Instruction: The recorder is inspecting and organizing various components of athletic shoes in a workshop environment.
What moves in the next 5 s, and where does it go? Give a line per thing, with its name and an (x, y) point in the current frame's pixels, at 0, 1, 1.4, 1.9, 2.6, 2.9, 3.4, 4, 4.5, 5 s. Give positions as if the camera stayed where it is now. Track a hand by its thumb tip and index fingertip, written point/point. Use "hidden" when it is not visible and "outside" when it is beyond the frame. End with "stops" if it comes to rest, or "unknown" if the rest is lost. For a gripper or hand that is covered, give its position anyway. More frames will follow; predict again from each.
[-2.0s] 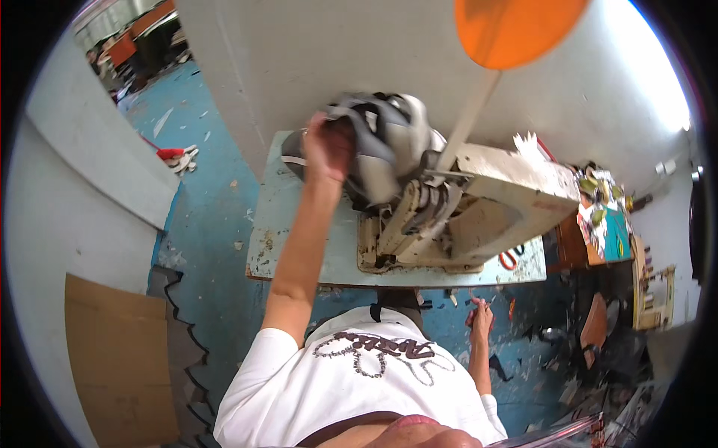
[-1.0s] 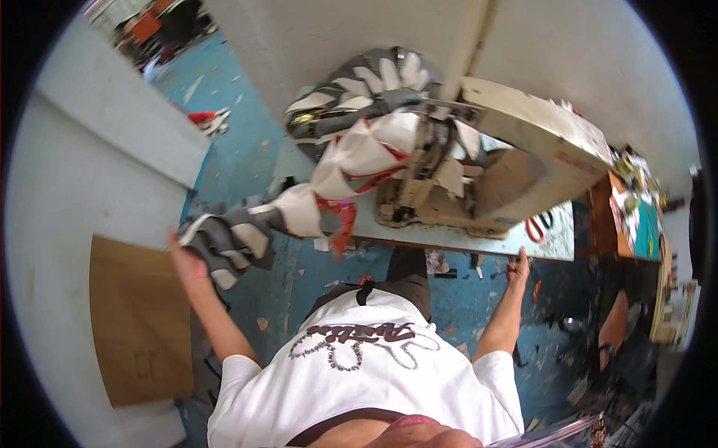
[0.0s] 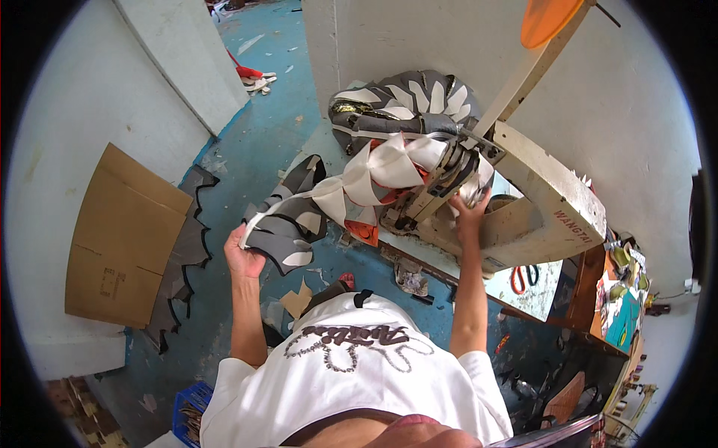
chain of grey and white shoe uppers joined by white tape: (387, 166) (238, 261) (243, 299) (237, 348) (204, 344) (210, 344) (228, 340) (218, 342) (215, 344) (222, 344)
small green and yellow thread snips: hidden (466, 234) (351, 266) (299, 252) (247, 343) (224, 388) (229, 386) (236, 384) stops
left hand: (241, 225)/(256, 215) (156, 382)/(144, 364) (166, 435)/(164, 421) outside (195, 377)/(205, 369) (210, 371)/(218, 371) (224, 368)/(240, 365) (221, 367)/(230, 366) (221, 369)/(231, 368) (225, 368)/(236, 370)
right hand: (458, 195)/(484, 186) (449, 236)/(449, 239) (346, 274)/(344, 271) (307, 253)/(301, 250) (234, 381)/(225, 368) (230, 392)/(218, 382) (244, 394)/(226, 386) (246, 388)/(231, 377) (251, 393)/(229, 385) (243, 390)/(232, 381)

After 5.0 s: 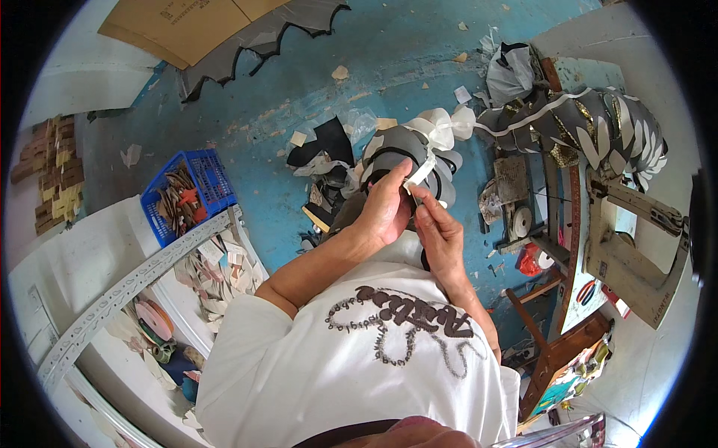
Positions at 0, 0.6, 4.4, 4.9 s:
chain of grey and white shoe uppers joined by white tape: (438, 129) (437, 127) (403, 167) (461, 223)
left hand: (402, 160)/(418, 173) (405, 161)/(418, 172) (237, 194)/(247, 188) (382, 251)/(383, 247)
right hand: (422, 210)/(420, 188) (423, 216)/(426, 193) outside (462, 310)/(466, 307)

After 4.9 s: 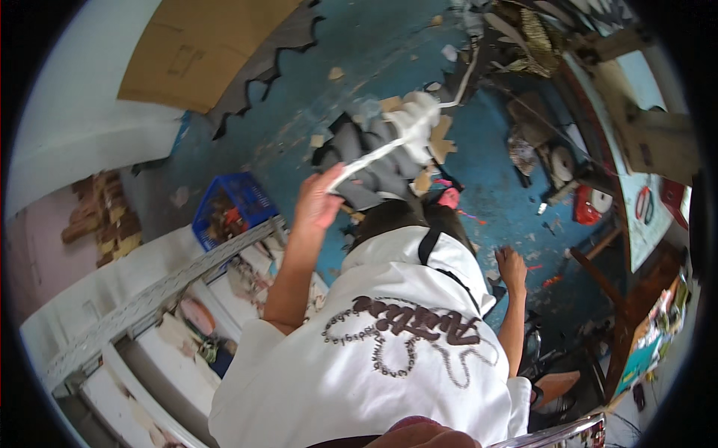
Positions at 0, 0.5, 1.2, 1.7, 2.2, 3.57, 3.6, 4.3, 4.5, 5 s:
chain of grey and white shoe uppers joined by white tape: (417, 123) (433, 133) (419, 136) (420, 144) (423, 143) (434, 142) (436, 142) (423, 140) (432, 138) (434, 126)
small green and yellow thread snips: hidden (418, 208) (391, 223) (385, 229) hidden (424, 215) (428, 214) (421, 201) (430, 192) (441, 189)
left hand: (338, 169)/(345, 170) (391, 200)/(393, 203) (366, 222)/(372, 220) (365, 228)/(370, 226) (379, 230)/(381, 226) (386, 221)/(384, 219) (386, 219)/(384, 218) (388, 215)/(385, 209) (378, 208)/(377, 211) (371, 196)/(377, 194)
right hand: (498, 256)/(503, 253) (424, 219)/(426, 197) (403, 236)/(402, 212) (406, 245)/(393, 218) (411, 245)/(401, 216) (414, 225)/(417, 205) (415, 220)/(420, 204) (410, 213)/(410, 213) (415, 197)/(414, 197) (425, 183)/(427, 178)

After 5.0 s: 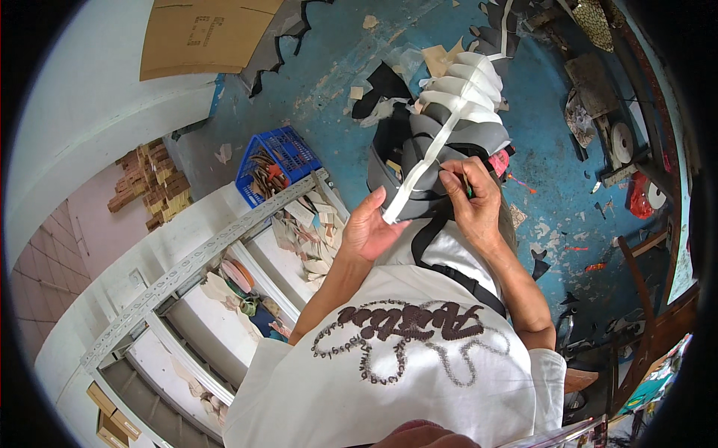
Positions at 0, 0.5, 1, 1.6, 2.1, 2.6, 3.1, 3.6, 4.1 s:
small green and yellow thread snips: (466, 186) (444, 209) (422, 201) (413, 202) (418, 201) (435, 196) (450, 192) (440, 207) (457, 158)
left hand: (381, 188)/(390, 183) (376, 192)/(384, 192) (382, 194)/(395, 193) (386, 199)/(393, 192) (400, 201)/(404, 193) (409, 202)/(412, 197) (396, 175)/(404, 173) (396, 170)/(401, 169) (363, 171)/(369, 166)
right hand: (445, 176)/(449, 169) (443, 201)/(445, 188) (435, 214)/(435, 185) (437, 221)/(426, 192) (438, 221)/(432, 193) (445, 219)/(436, 192) (437, 200)/(434, 194) (433, 205)/(427, 199) (437, 166)/(436, 163)

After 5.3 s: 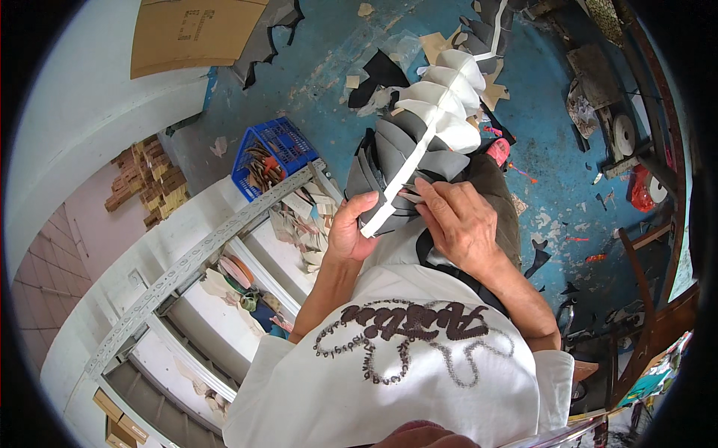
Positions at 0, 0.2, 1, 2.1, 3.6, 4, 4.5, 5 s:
chain of grey and white shoe uppers joined by white tape: (443, 103) (445, 100) (461, 112) (446, 111) (451, 124) (452, 123) (454, 123) (446, 123)
small green and yellow thread snips: (412, 195) (405, 197) (463, 177) (455, 200) (404, 224) hidden hidden hidden
left hand: (368, 196)/(391, 188) (368, 200)/(391, 191) (387, 187)/(399, 173) (365, 201)/(389, 188) (363, 230)/(390, 194) (372, 235)/(395, 199) (372, 243)/(391, 197) (379, 244)/(388, 203)
right hand: (430, 209)/(426, 183) (428, 212)/(422, 191) (442, 186)/(442, 179) (447, 201)/(453, 187) (441, 246)/(421, 217) (435, 247)/(421, 220) (432, 247)/(419, 226) (434, 248)/(423, 222)

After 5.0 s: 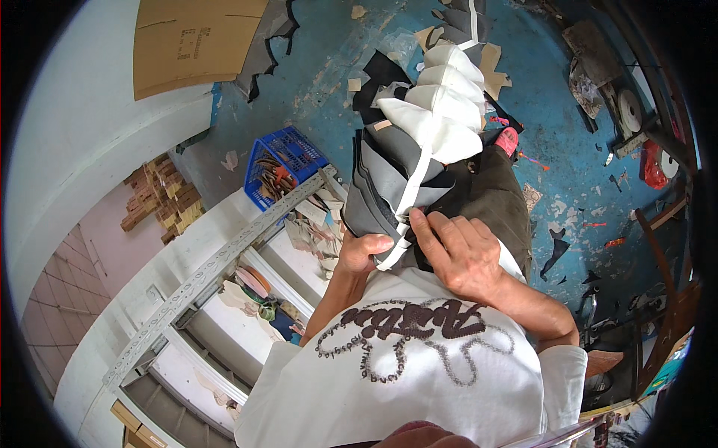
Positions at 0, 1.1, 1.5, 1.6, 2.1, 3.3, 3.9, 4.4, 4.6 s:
chain of grey and white shoe uppers joined by white tape: (440, 110) (452, 108) (443, 106) (445, 109) (464, 115) (443, 112) (439, 107) (447, 111) (438, 115)
small green and yellow thread snips: hidden hidden hidden (411, 205) (442, 207) (452, 181) (453, 191) (454, 200) (462, 217)
left hand: (382, 241)/(389, 199) (377, 237)/(387, 191) (388, 244)/(392, 190) (380, 237)/(387, 181) (389, 195)/(394, 174) (365, 180)/(361, 158) (371, 202)/(390, 185) (342, 184)/(380, 165) (323, 186)/(364, 169)
right hand: (439, 241)/(423, 213) (443, 240)/(426, 205) (432, 234)/(422, 215) (443, 220)/(437, 200) (440, 210)/(429, 194) (444, 184)/(442, 179) (447, 184)/(446, 170) (452, 203)/(445, 169) (451, 213)/(442, 197)

